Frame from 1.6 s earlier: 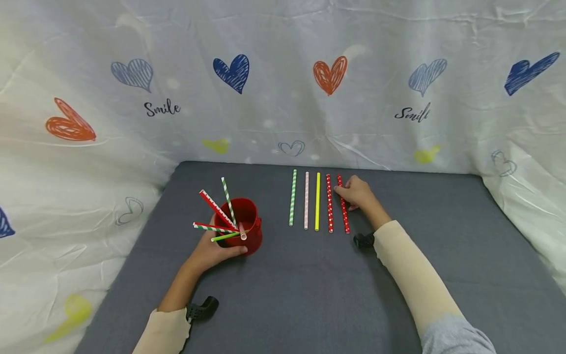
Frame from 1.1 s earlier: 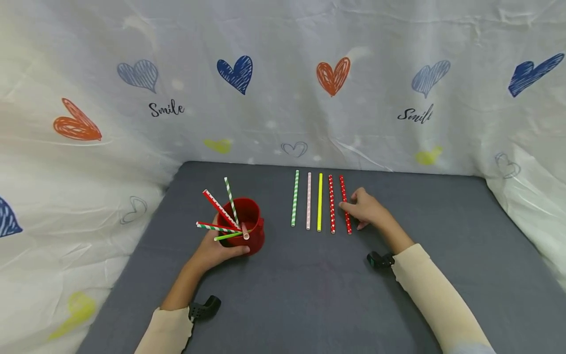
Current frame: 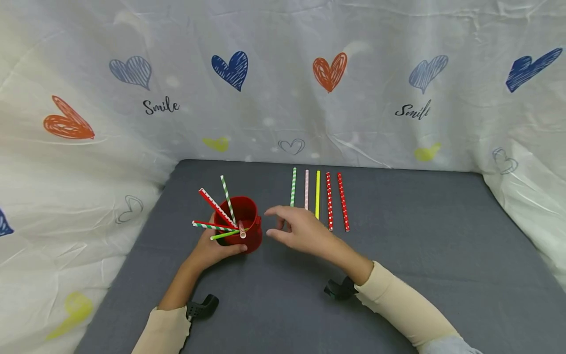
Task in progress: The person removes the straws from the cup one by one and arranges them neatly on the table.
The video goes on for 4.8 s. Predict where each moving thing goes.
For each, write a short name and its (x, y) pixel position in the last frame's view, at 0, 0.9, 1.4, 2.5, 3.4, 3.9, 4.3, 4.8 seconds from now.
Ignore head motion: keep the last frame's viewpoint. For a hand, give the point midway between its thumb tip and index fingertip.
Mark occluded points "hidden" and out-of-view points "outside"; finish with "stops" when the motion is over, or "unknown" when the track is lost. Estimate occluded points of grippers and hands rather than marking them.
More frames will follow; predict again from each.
red and white striped straw: (241, 229) (243, 233) (240, 234) (245, 212) (268, 198) (283, 196) (300, 198) (315, 198)
right hand: (265, 227) (235, 234) (234, 234) (241, 221) (261, 199) (279, 193) (294, 190) (309, 187)

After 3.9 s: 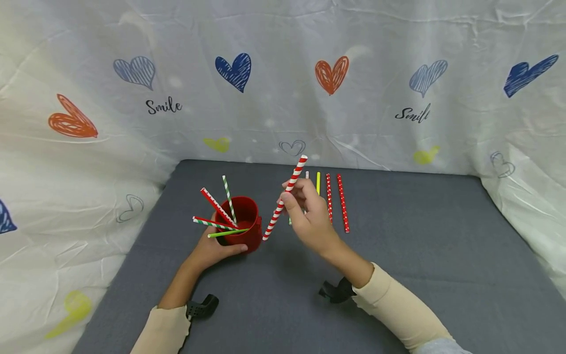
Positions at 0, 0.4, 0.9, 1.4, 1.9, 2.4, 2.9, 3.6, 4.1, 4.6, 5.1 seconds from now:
red and white striped straw: (285, 197) (300, 199) (316, 199) (332, 199) (345, 199) (358, 200) (361, 202) (359, 204) stops
right hand: (281, 193) (296, 191) (311, 188) (327, 186) (340, 185) (353, 185) (357, 191) stops

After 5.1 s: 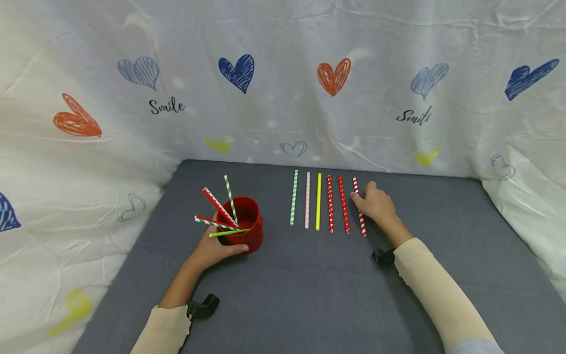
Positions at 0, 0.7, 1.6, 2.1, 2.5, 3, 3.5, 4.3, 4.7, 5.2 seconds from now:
lime green straw: (229, 232) (229, 232) (229, 232) (227, 234) (232, 234) (230, 232) (231, 226) (251, 205) (263, 206) (273, 218)
right hand: (358, 195) (308, 199) (240, 228) (225, 237) (228, 237) (229, 237) (229, 229) (248, 208) (261, 207) (273, 211)

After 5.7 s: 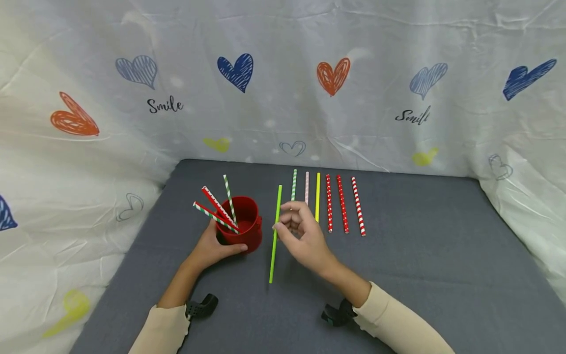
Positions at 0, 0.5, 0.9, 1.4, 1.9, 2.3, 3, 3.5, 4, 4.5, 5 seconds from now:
lime green straw: (275, 234) (278, 250) (282, 262) (286, 268) stops
right hand: (276, 219) (274, 241) (277, 253) (281, 261) (281, 261) (281, 261) (279, 257) (268, 240) (246, 219) (232, 196) (225, 200)

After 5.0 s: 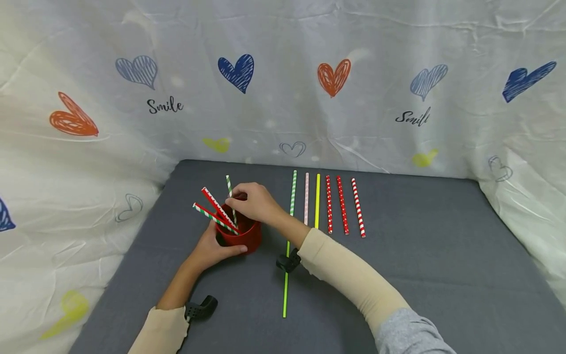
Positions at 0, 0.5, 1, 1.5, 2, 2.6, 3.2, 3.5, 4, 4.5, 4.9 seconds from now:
green and white striped straw: (232, 201) (230, 203) (231, 206) (236, 205) (239, 202) (242, 194) (261, 180) (268, 180) (278, 193) (285, 217) (293, 237)
right hand: (225, 201) (223, 205) (226, 210) (229, 209) (231, 204) (235, 194) (254, 177) (262, 175) (273, 185) (282, 201) (291, 219)

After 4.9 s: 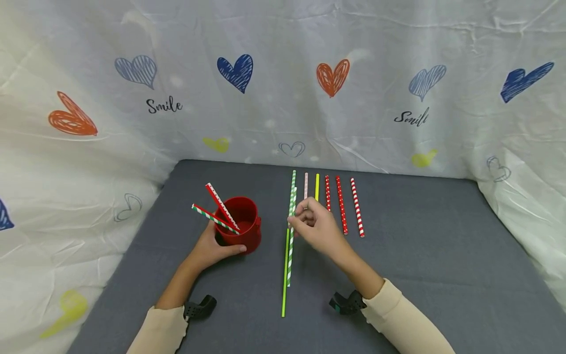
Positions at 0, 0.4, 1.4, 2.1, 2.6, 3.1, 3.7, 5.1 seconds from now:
green and white striped straw: (292, 237) (296, 251) (304, 278) stops
right hand: (290, 219) (292, 234) (297, 260) (298, 257) (295, 257) (293, 252) (270, 225) (216, 230)

